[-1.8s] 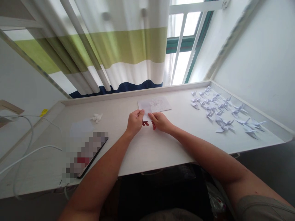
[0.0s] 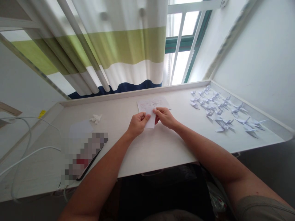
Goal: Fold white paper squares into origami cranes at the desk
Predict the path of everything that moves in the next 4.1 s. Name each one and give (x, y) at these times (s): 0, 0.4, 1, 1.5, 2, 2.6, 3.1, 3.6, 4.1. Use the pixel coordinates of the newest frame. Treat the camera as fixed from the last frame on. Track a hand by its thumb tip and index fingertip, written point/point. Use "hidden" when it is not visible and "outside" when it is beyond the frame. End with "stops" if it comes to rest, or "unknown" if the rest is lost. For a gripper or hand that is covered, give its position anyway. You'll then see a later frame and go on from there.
left hand: (153, 115)/(149, 121) (153, 114)/(150, 119) (148, 112)/(146, 118) (154, 115)/(151, 115) (156, 117)/(155, 121) (157, 120)/(155, 127) (157, 121)/(155, 128) (158, 122)/(156, 127) (160, 122)/(158, 125)
right hand: (152, 108)/(155, 118) (152, 108)/(154, 115) (148, 114)/(153, 122) (152, 109)/(156, 116) (153, 109)/(157, 115) (152, 110)/(152, 113) stops

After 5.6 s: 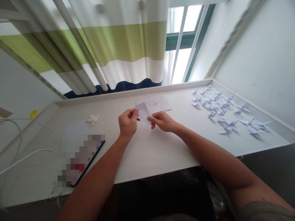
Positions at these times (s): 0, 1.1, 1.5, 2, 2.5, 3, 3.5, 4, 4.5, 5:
white paper square: (143, 114) (147, 115) (145, 114) (147, 114) (147, 115) (146, 112) (148, 113) (149, 112) (151, 119) (150, 116)
left hand: (140, 108)/(139, 111) (148, 113)/(147, 117) (146, 112)/(145, 116) (150, 115)/(148, 118) (148, 113)/(144, 115) (148, 113)/(142, 110) (147, 112)/(145, 112) (144, 112)/(143, 111) (149, 119)/(146, 110) (150, 115)/(148, 118)
right hand: (145, 118)/(153, 128) (149, 112)/(156, 123) (149, 117)/(154, 123) (145, 118)/(145, 115) (145, 123)/(147, 111) (145, 118)/(146, 115) (151, 111)/(150, 110) (152, 110)/(151, 110) (151, 115)/(152, 113) (151, 114)/(153, 115)

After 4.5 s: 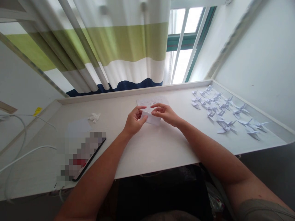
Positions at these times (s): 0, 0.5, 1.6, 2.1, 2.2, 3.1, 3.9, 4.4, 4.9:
white paper square: (151, 117) (150, 115) (152, 119) (150, 114) (150, 115) (144, 111) (146, 113) (146, 112) (149, 109)
left hand: (149, 117)/(147, 108) (151, 114)/(148, 117) (152, 116)/(150, 119) (150, 111)/(148, 114) (150, 111)/(149, 116) (145, 108)/(144, 114) (147, 110)/(146, 114) (151, 113)/(143, 118) (146, 109)/(141, 113)
right hand: (151, 113)/(152, 112) (151, 112)/(153, 114) (153, 106)/(153, 114) (150, 109)/(156, 118) (150, 109)/(157, 118) (146, 114)/(153, 124) (148, 112)/(151, 112) (143, 120)/(145, 120) (152, 109)/(152, 112)

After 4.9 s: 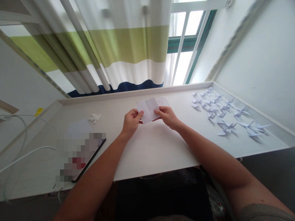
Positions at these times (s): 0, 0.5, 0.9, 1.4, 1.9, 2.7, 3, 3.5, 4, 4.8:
white paper square: (149, 110) (150, 112) (150, 116) (148, 116) (150, 117) (151, 118) (152, 118) (152, 116) stops
left hand: (146, 110)/(142, 114) (148, 113)/(144, 112) (148, 114)/(146, 115) (146, 114)/(145, 112) (149, 114)/(146, 111) (151, 117)/(150, 116) (151, 117)/(149, 116) (149, 114)/(145, 111) (146, 111)/(144, 111) (148, 114)/(147, 114)
right hand: (152, 110)/(153, 114) (152, 112)/(152, 112) (152, 113)/(153, 112) (154, 113)/(153, 112) (156, 113)/(158, 114) (151, 117)/(150, 118) (151, 117)/(151, 118) (153, 114)/(153, 115) stops

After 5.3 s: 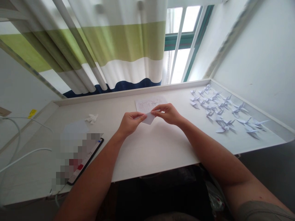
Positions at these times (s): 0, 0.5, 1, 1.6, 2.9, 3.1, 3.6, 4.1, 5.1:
right hand: (150, 114)/(151, 115) (151, 113)/(152, 115) (151, 113)/(153, 117) (149, 117)/(149, 117) (149, 112)/(152, 116) (150, 111)/(151, 115) (156, 101)/(151, 110) (150, 111)/(152, 115) (152, 111)/(152, 112)

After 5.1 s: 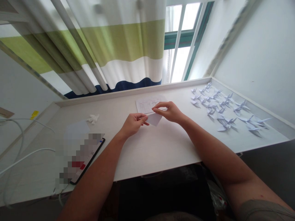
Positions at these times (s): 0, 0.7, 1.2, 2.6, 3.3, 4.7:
white paper square: (153, 118) (155, 119) (152, 117) (149, 115) (148, 111) (149, 115)
left hand: (151, 116)/(150, 118) (151, 115)/(150, 119) (140, 107)/(139, 112) (151, 114)/(149, 116) (144, 110)/(140, 113) (147, 114)/(146, 114)
right hand: (152, 110)/(152, 111) (153, 115)/(155, 118) (154, 113)/(157, 116) (148, 113)/(147, 114) (151, 108)/(151, 110) (151, 115)/(152, 113)

